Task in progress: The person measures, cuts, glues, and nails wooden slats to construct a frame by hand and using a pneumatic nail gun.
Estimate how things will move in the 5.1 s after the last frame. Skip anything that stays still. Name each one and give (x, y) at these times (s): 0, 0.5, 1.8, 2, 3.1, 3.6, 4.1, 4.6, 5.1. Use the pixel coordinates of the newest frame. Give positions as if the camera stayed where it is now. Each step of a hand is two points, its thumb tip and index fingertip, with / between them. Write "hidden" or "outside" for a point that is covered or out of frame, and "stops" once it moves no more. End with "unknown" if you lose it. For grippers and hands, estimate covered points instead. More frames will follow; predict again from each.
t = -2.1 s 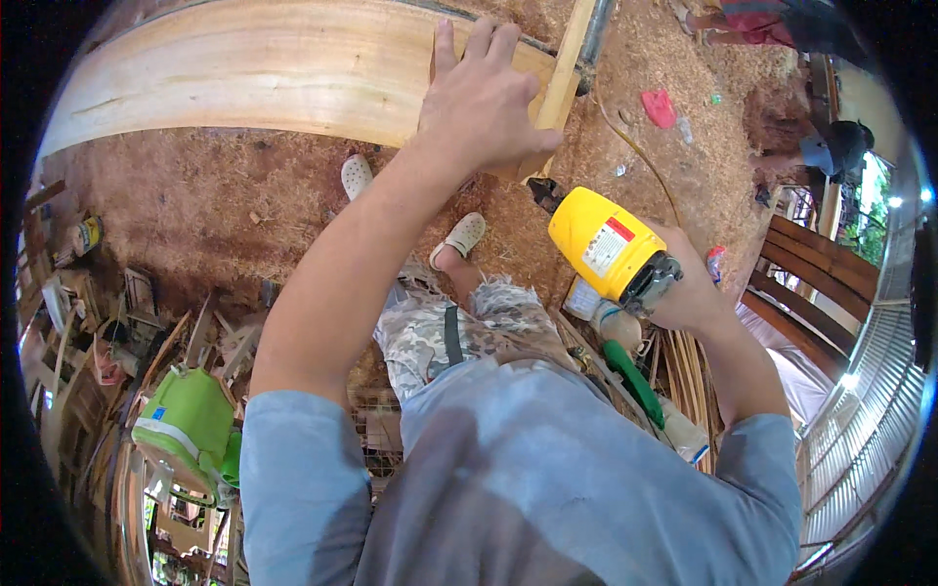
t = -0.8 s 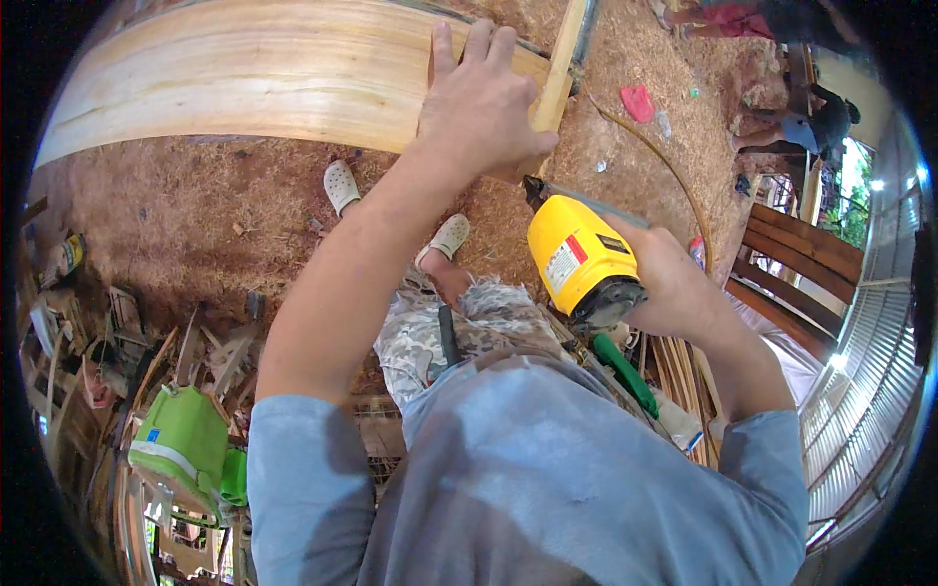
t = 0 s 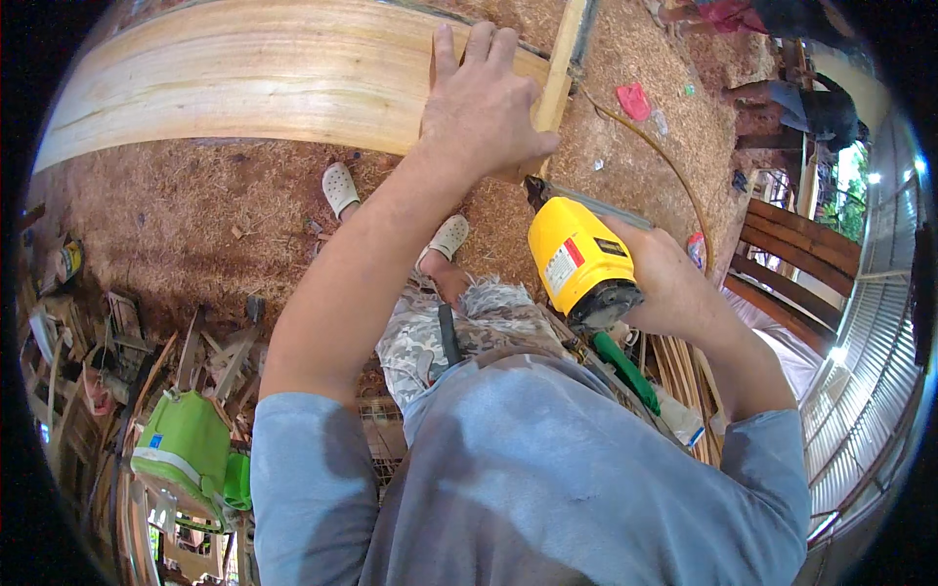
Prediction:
yellow pneumatic nail gun: (579, 261) (574, 254) (643, 174) (642, 158) (637, 85) (630, 80) (626, 74) (622, 81) (607, 85)
long thin wooden slat: (558, 70) (557, 63) (551, 71) (543, 70) (537, 69) (536, 67) (533, 70) (533, 59) (524, 53)
left hand: (542, 130)/(518, 86) (546, 131)/(515, 87) (586, 22)/(581, 33) (580, 22)/(571, 30) (573, 24)/(564, 27) (569, 21)/(561, 24) (567, 24)/(561, 26) (567, 22)/(558, 24) (560, 19)/(550, 27)
right hand: (596, 289)/(587, 224) (590, 283)/(580, 230) (620, 219)/(621, 175) (626, 207)/(622, 164) (654, 149)/(632, 121) (657, 140)/(634, 113) (657, 136)/(626, 108) (647, 143)/(629, 117) (627, 143)/(607, 113)

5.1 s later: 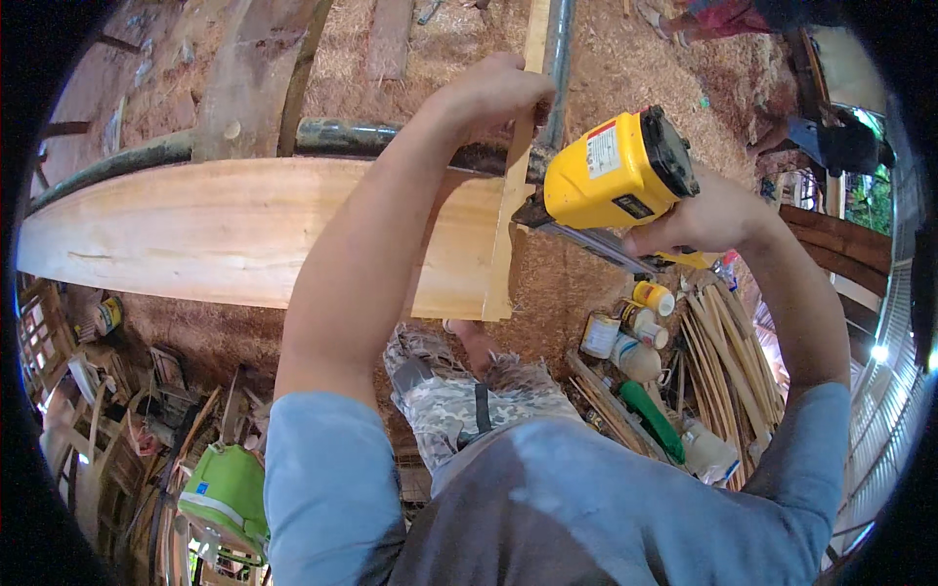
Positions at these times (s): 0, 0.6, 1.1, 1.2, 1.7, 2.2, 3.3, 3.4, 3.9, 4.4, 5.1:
yellow pneumatic nail gun: (610, 176) (592, 174) (590, 181) (587, 181) (588, 186) (589, 190) (586, 204) (580, 208) (581, 207) (586, 246) (581, 232)
long thin wooden slat: (522, 135) (512, 140) (513, 145) (508, 146) (507, 148) (505, 146) (514, 144) stops
left hand: (554, 90)/(547, 97) (544, 86)/(541, 92) (545, 89)/(539, 93) (544, 90)/(535, 95) (537, 92)/(533, 94) (534, 91)/(530, 95) (539, 90)/(534, 94) (540, 90)/(537, 94) (540, 92)/(538, 92) (535, 92)/(530, 90) (546, 95)/(538, 95)
right hand: (632, 246)/(612, 207) (617, 251)/(589, 204) stops

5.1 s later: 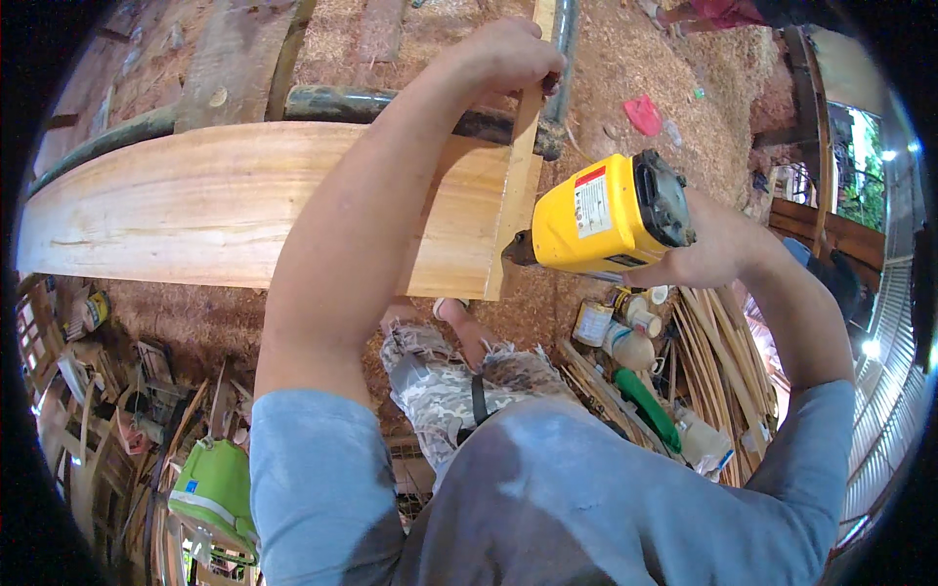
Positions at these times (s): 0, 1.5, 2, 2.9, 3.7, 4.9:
yellow pneumatic nail gun: (601, 217) (704, 295) (759, 199) (810, 74) hidden hidden
long thin wooden slat: (526, 120) (602, 2) stops
left hand: (561, 68)/(550, 68) (491, 158)/(497, 143) (429, 178)/(454, 213) (501, 219)/(463, 200) (482, 361)/(459, 371) (536, 268)/(501, 286)
right hand: (636, 282)/(604, 234) (689, 326)/(696, 291) (727, 215)/(733, 169) (798, 78)/(799, 66) unknown

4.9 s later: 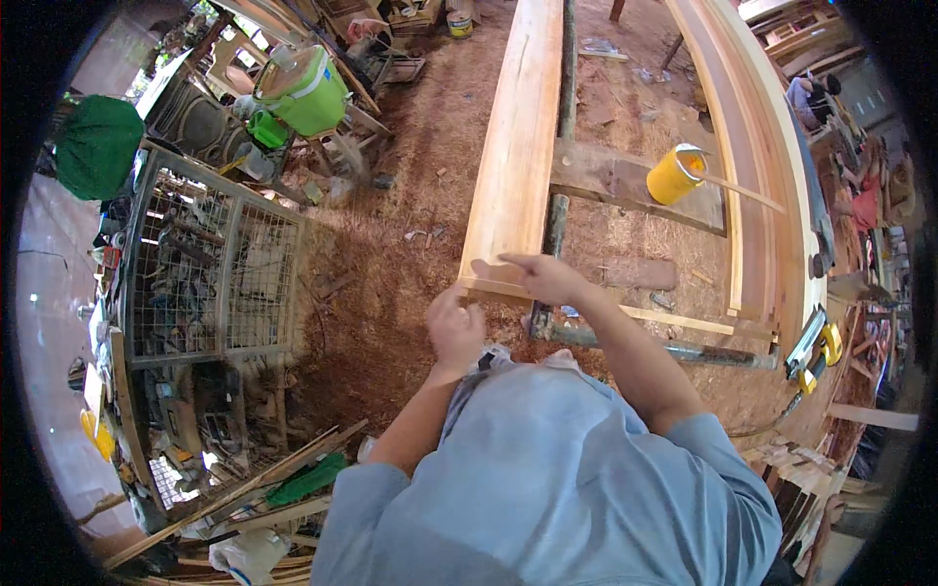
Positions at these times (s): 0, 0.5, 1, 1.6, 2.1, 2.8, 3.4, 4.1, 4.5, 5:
hand saw with dark handle: (813, 234) (813, 234) (813, 234) (813, 234) (813, 234) (813, 234) (813, 234) (813, 234) (813, 234) (815, 207)
left hand: (473, 307)/(464, 287) (541, 340)/(531, 322) (535, 338)/(534, 330) (437, 235)/(442, 248) (500, 184)/(485, 196) (500, 173)/(487, 180) (500, 196)/(492, 201) (485, 225)/(488, 242) (463, 223)/(452, 242) (468, 228)/(450, 251)
right hand: (521, 273)/(503, 250) (495, 293)/(465, 282) (558, 295)/(533, 284) (587, 356)/(595, 330) (506, 317)/(539, 307) (455, 300)/(499, 289) (508, 395)/(498, 394) (663, 351)/(653, 345) (802, 278)/(806, 278) (817, 252)/(817, 260)

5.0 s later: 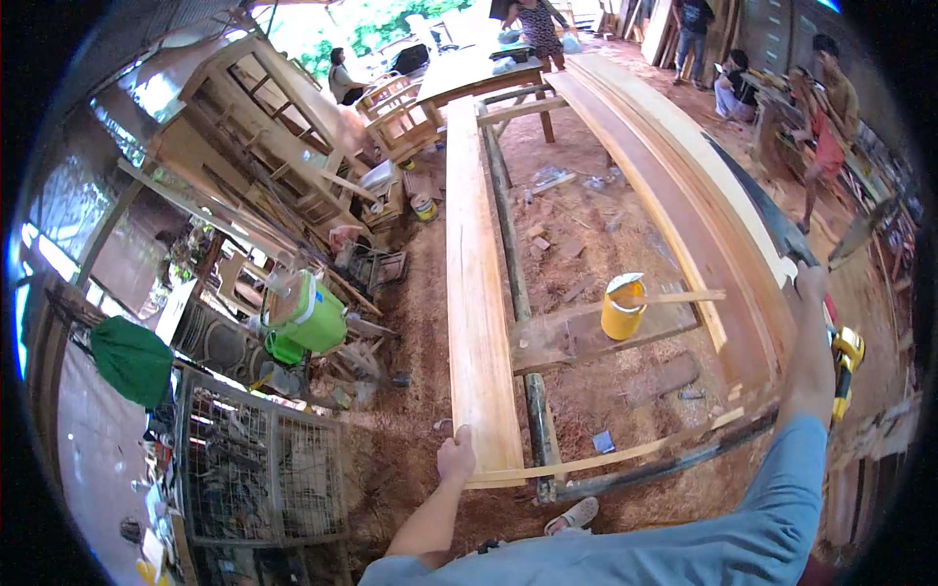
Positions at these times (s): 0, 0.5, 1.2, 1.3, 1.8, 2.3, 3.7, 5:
long thin wooden slat: (608, 459) (608, 459) (608, 459) (608, 459) (608, 459) (608, 459) (608, 459) (620, 436)
hand saw with dark handle: (771, 220) (841, 224) (551, 556) (532, 573) outside outside outside outside
left hand: (463, 424)/(458, 444) (459, 422)/(457, 439) (493, 404)/(478, 397) (507, 410)/(495, 406) (500, 398)/(491, 391) (472, 389)/(464, 371) (491, 394)/(480, 383) (566, 444)/(577, 428)
right hand: (799, 253)/(803, 260) (834, 303)/(841, 291) outside outside outside outside outside outside

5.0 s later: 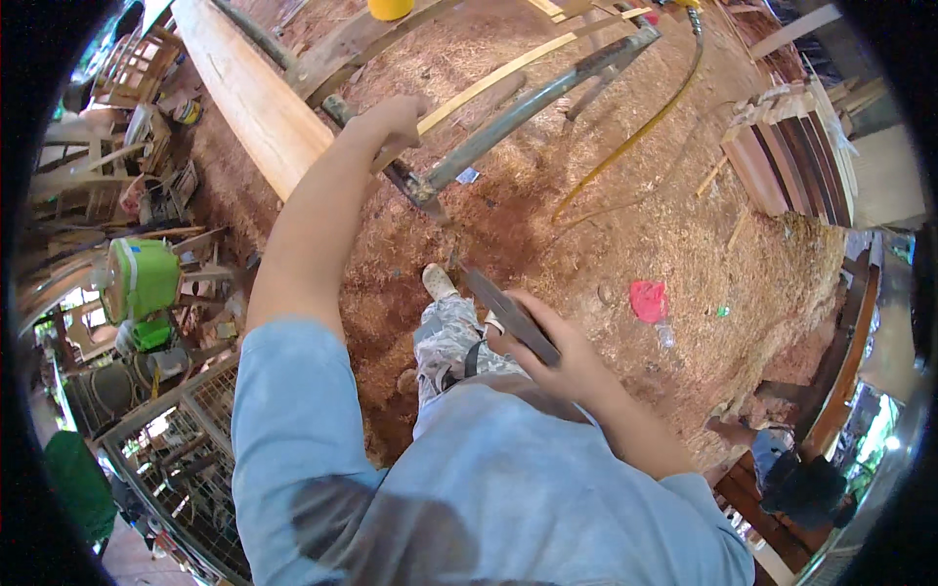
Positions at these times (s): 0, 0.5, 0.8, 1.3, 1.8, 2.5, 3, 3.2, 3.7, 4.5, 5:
long thin wooden slat: (469, 92) (480, 84) (495, 69) (517, 110) (453, 181) (437, 174) (436, 149) (413, 161) (425, 148) stops
hand saw with dark handle: (476, 281) (474, 289) (441, 221) (610, 340) (613, 326) (689, 300) outside hidden outside outside outside
left hand: (417, 139)/(420, 120) (404, 142)/(411, 127) (398, 132)/(398, 123) (417, 219)/(404, 215) (377, 292)/(367, 291) (427, 228)/(425, 227) (421, 213)/(416, 204) (403, 206)/(394, 206) (389, 309)/(381, 321) (291, 239)/(290, 250) (301, 173)/(304, 183)
right hand: (518, 344)/(518, 292) (520, 355)/(519, 303) (478, 295)/(479, 245) (652, 395)/(653, 364) (649, 342)/(647, 318) (737, 365)/(748, 320) (817, 119)/(802, 112) outside outside outside (451, 177)/(462, 183)

